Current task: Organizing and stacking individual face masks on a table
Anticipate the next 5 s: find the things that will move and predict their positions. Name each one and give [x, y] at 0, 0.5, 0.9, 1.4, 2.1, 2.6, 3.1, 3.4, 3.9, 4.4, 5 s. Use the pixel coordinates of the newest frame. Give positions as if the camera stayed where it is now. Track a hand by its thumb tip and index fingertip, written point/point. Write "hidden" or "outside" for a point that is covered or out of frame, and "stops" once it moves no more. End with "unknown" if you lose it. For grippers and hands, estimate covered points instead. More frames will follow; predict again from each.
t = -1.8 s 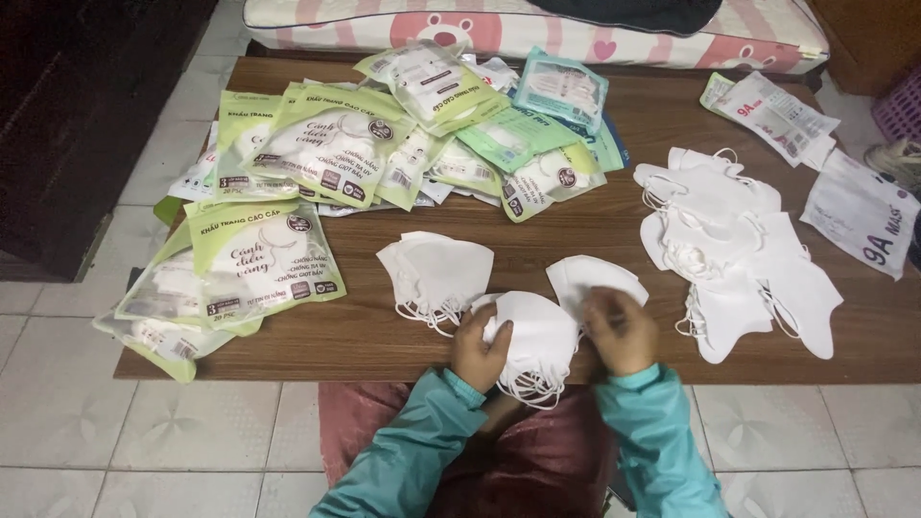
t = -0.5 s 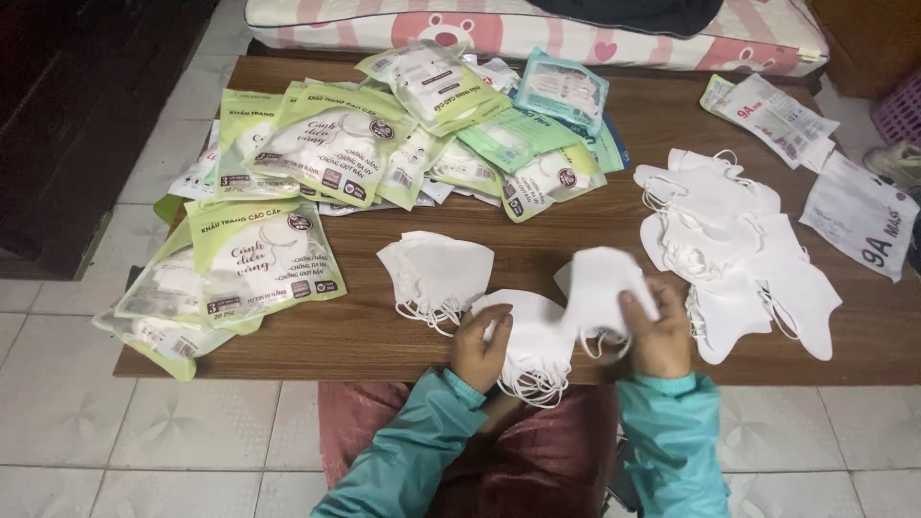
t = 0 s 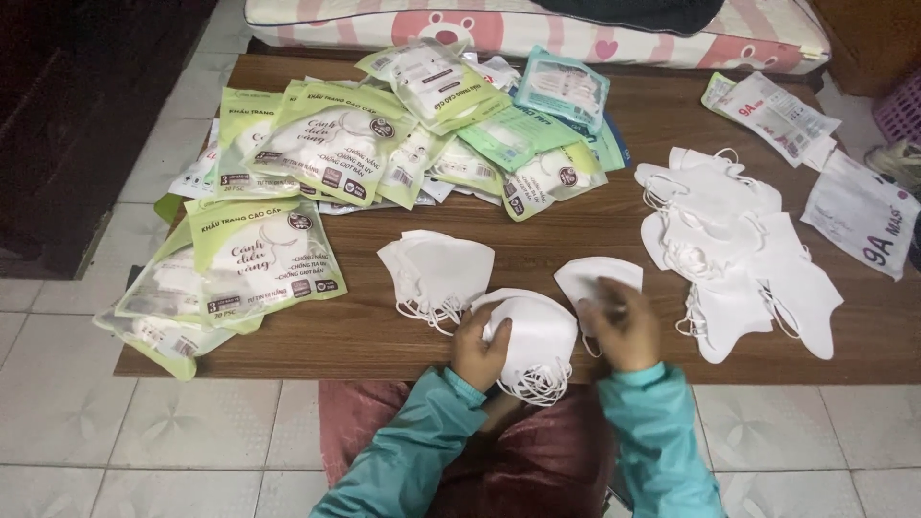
stack of white face masks: [528, 338] [529, 337] [530, 339] [524, 355] [532, 338] [530, 336] [541, 344] [539, 327] [615, 279] [649, 289] [649, 289]
small pile of white face masks: [437, 272] [437, 272] [437, 272] [437, 272] [437, 272] [437, 272] [437, 272] [437, 272] [437, 272] [437, 262] [548, 272]
stack of white face masks: hidden hidden hidden hidden hidden hidden hidden hidden [402, 308] [390, 324] [474, 310]
white face mask: [596, 286] [595, 289] [594, 291] [559, 321] [534, 326] hidden hidden hidden hidden hidden hidden
white face mask: hidden hidden hidden [607, 277] [603, 280] [534, 320] hidden hidden hidden hidden hidden
left hand: [509, 318]/[504, 298] [508, 320]/[514, 306] [508, 321]/[514, 307] [513, 314]/[513, 308] [509, 324]/[505, 313] [520, 319]/[504, 328] [517, 333]/[513, 335] [500, 333]/[503, 331] [358, 309]/[359, 303] [351, 325]/[326, 309] [460, 296]/[440, 282]
right hand: [580, 302]/[601, 278] [610, 288]/[621, 275] [611, 289]/[623, 273] [589, 309]/[599, 292] [600, 305]/[607, 289] [534, 361]/[536, 335] [568, 340]/[572, 320] [528, 376]/[538, 354] [576, 315]/[580, 287] [418, 308]/[418, 267] [543, 296]/[562, 269]

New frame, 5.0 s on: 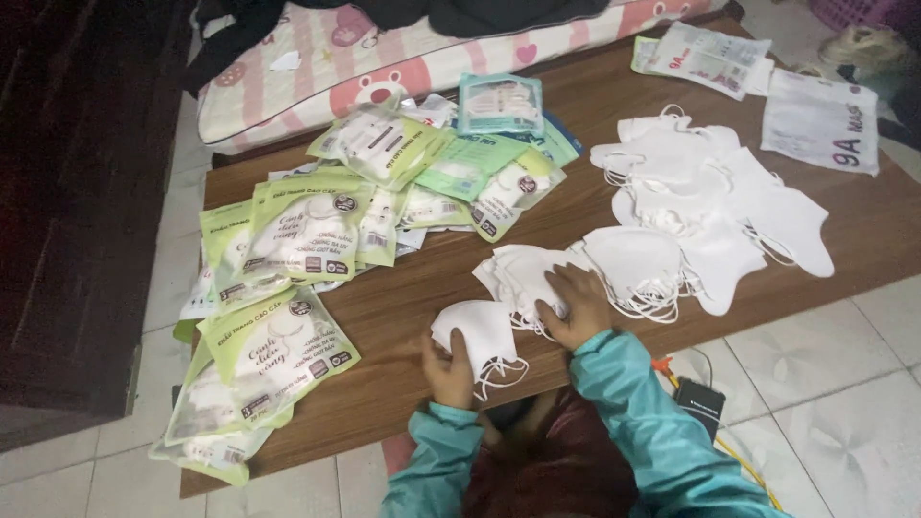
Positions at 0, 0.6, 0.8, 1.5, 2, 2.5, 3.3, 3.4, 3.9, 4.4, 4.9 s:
left hand: [459, 329]/[438, 321] [456, 336]/[451, 317] [457, 337]/[455, 319] [458, 333]/[458, 322] [449, 333]/[457, 324] [452, 331]/[455, 325] [449, 334]/[452, 324] [447, 334]/[453, 324] [459, 334]/[455, 326] [446, 339]/[433, 322] [451, 335]/[455, 330]
right hand: [536, 304]/[545, 274] [549, 291]/[551, 284] [554, 288]/[556, 282] [525, 330]/[534, 292] [528, 332]/[512, 310] [509, 334]/[502, 320] [535, 295]/[537, 288] [543, 297]/[542, 292] [494, 373]/[489, 365] [533, 318]/[530, 294] [483, 360]/[476, 351]

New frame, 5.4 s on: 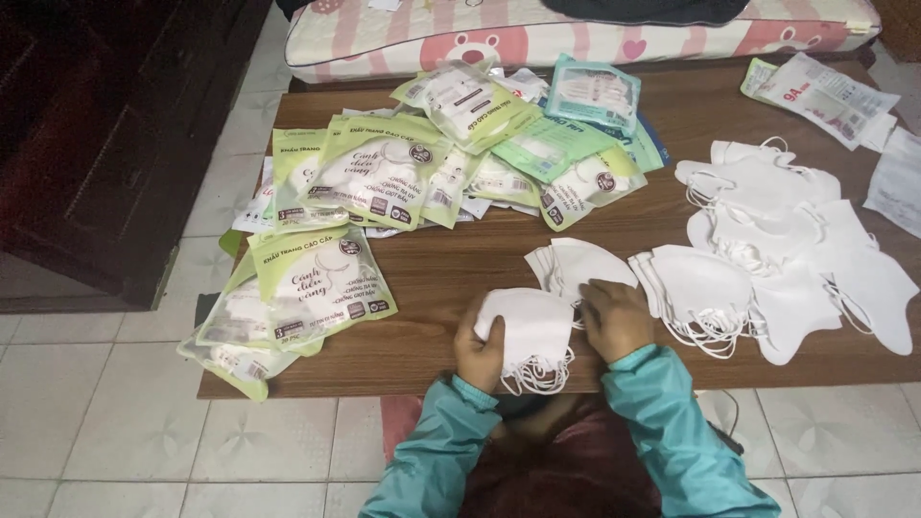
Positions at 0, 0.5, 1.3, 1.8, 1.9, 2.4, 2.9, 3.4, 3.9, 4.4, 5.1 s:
left hand: [499, 317]/[487, 297] [495, 312]/[496, 302] [500, 318]/[497, 301] [485, 310]/[492, 301] [485, 311]/[492, 303] [498, 315]/[492, 306] [486, 313]/[490, 309] [502, 319]/[482, 298] [501, 318]/[503, 308] [499, 316]/[496, 308] [501, 319]/[503, 309]
right hand: [584, 308]/[583, 292] [568, 310]/[567, 300] [594, 294]/[594, 280] [565, 326]/[554, 320] [551, 345]/[537, 339] [566, 303]/[574, 280] [570, 296]/[570, 286] [585, 300]/[585, 277] [604, 283]/[607, 279] [572, 302]/[566, 290] [594, 287]/[594, 278]

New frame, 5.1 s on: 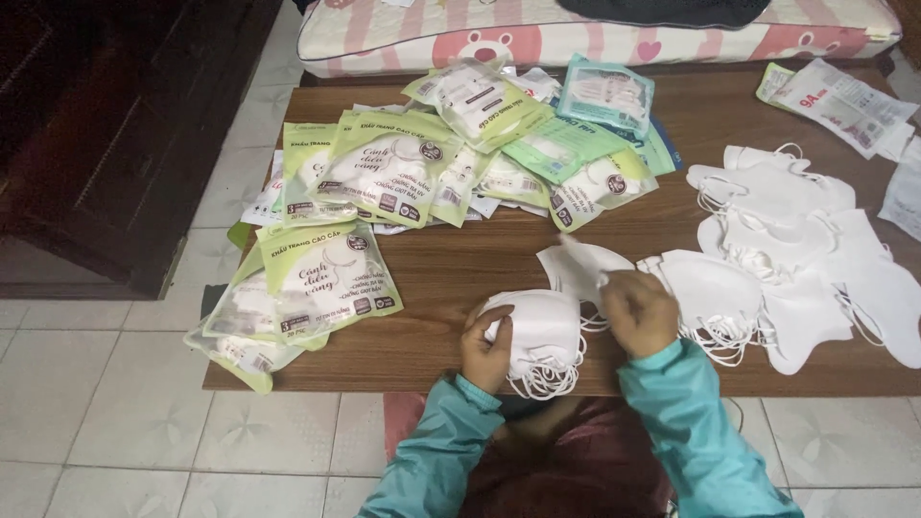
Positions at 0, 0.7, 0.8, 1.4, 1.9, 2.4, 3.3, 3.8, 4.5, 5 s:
stack of white face masks: [537, 337] [537, 336] [537, 337] [535, 339] [538, 339] [537, 338] [540, 336] [533, 336] [538, 340] [684, 313]
white face mask: hidden hidden hidden hidden hidden [589, 270] [597, 269] [532, 319] hidden hidden
left hand: [508, 318]/[511, 308] [505, 317]/[500, 299] [504, 320]/[491, 296] [508, 314]/[511, 309] [505, 318]/[500, 300] [505, 314]/[511, 307] [506, 315]/[504, 314] [496, 314]/[503, 317] [511, 315]/[510, 312] [500, 320]/[495, 306]
right hand: [603, 289]/[603, 280] [592, 299]/[590, 280] [598, 293]/[597, 281] [545, 359]/[541, 346] [590, 301]/[594, 287] [572, 332]/[575, 325] [619, 291]/[622, 280] [551, 340]/[549, 333] [586, 329]/[587, 310] [681, 299]/[698, 289]

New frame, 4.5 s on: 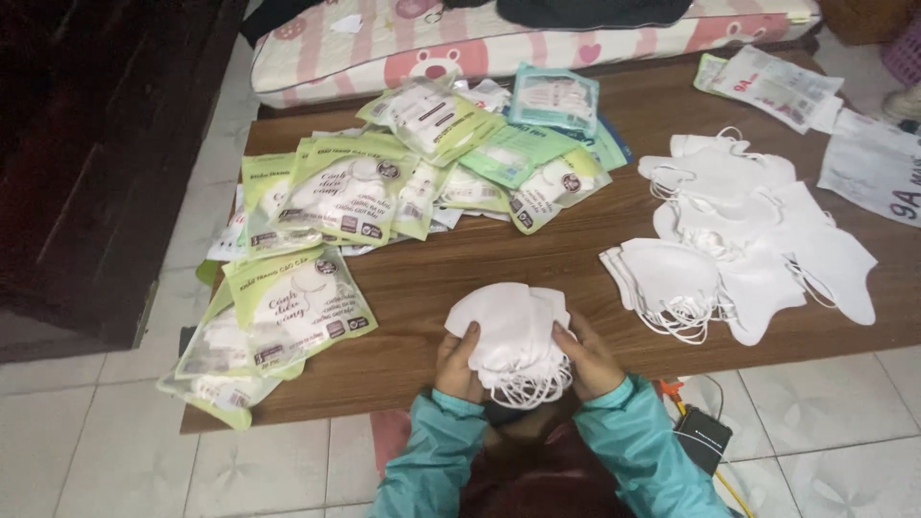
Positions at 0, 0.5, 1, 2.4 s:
stack of white face masks: [511, 338] [643, 295] [645, 274] [649, 277]
few white face masks: hidden [495, 328] [529, 322] [541, 307]
left hand: [479, 317]/[479, 314] [472, 324]/[467, 311] [510, 307]/[473, 280] [513, 298]/[512, 276]
right hand: [555, 322]/[555, 304] [636, 282]/[654, 271] [655, 270]/[686, 236] [687, 265]/[692, 261]

